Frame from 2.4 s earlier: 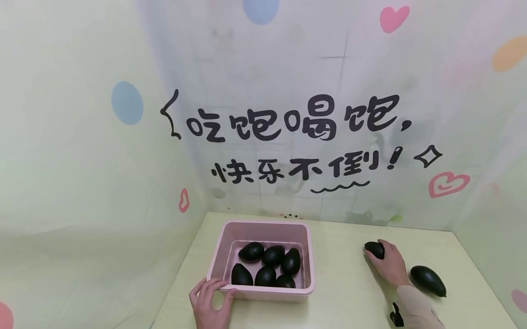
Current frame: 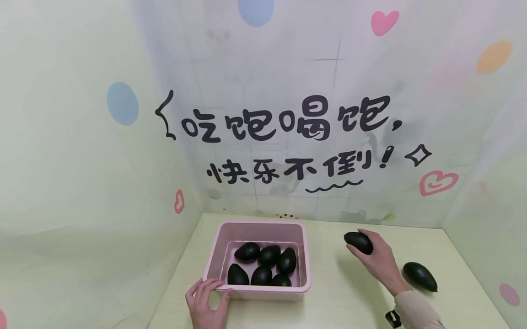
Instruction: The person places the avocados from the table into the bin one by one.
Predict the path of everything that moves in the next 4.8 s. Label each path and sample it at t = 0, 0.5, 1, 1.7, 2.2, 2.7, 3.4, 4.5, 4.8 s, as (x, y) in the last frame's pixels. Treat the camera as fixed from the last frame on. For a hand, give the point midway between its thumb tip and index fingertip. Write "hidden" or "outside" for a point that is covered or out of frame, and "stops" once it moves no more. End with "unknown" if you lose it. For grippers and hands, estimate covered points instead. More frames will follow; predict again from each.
dark green avocado: (359, 242) (354, 242) (348, 243) (345, 243) (344, 244) (343, 246) (340, 247) (331, 250) (328, 248)
right hand: (346, 237) (342, 237) (335, 238) (331, 239) (330, 240) (328, 242) (325, 244) (315, 247) (312, 246)

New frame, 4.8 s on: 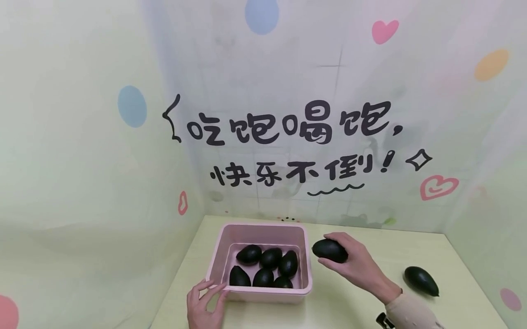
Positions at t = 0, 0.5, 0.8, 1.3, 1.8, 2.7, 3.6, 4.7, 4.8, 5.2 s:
dark green avocado: (330, 250) (323, 250) (317, 251) (309, 254) (300, 256) (286, 255) (282, 247) stops
right hand: (314, 248) (307, 248) (301, 250) (293, 253) (285, 254) (272, 255) (280, 252) (294, 249) (296, 249) (299, 249)

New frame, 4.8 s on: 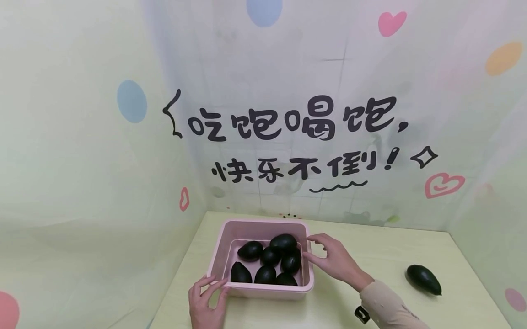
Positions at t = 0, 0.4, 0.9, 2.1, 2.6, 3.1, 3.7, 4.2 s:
right hand: (297, 246) (300, 246) (305, 248) (323, 249) (330, 250) (335, 251) (343, 255) (353, 261)

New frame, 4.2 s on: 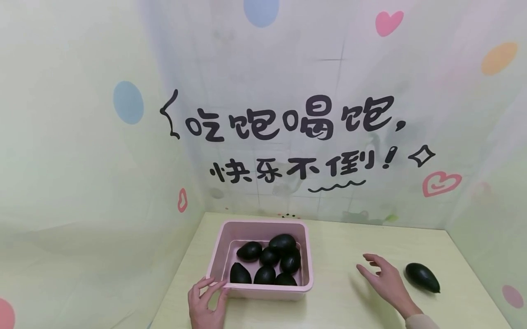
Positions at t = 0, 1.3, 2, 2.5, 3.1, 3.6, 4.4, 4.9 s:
right hand: (352, 260) (379, 260) (397, 261) (408, 264) (419, 266) (416, 268) (414, 273) (411, 271)

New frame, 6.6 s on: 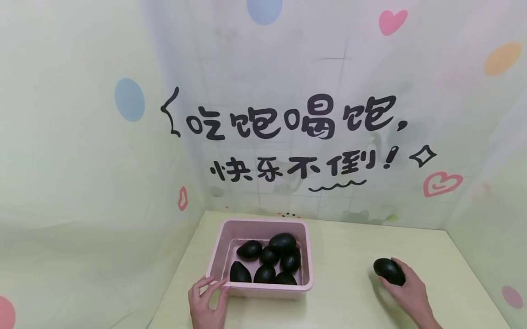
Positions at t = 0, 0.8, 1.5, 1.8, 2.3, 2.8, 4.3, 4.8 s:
dark green avocado: (390, 271) (382, 270) (376, 269) (373, 268) (369, 267) (366, 266) (344, 264) (342, 263)
right hand: (379, 268) (371, 268) (363, 265) (360, 265) (356, 263) (352, 261) (330, 263) (328, 261)

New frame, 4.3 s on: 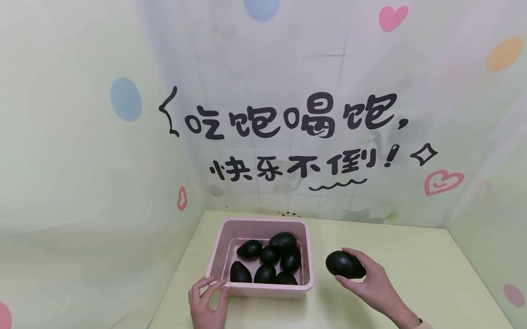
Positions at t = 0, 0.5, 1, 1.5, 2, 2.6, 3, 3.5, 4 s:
dark green avocado: (345, 264) (342, 262) (338, 260) (333, 259) (329, 261) (319, 260) (312, 258) (304, 254) (295, 251)
right hand: (330, 263) (328, 261) (325, 260) (320, 259) (316, 260) (305, 260) (298, 257) (291, 253) (281, 249)

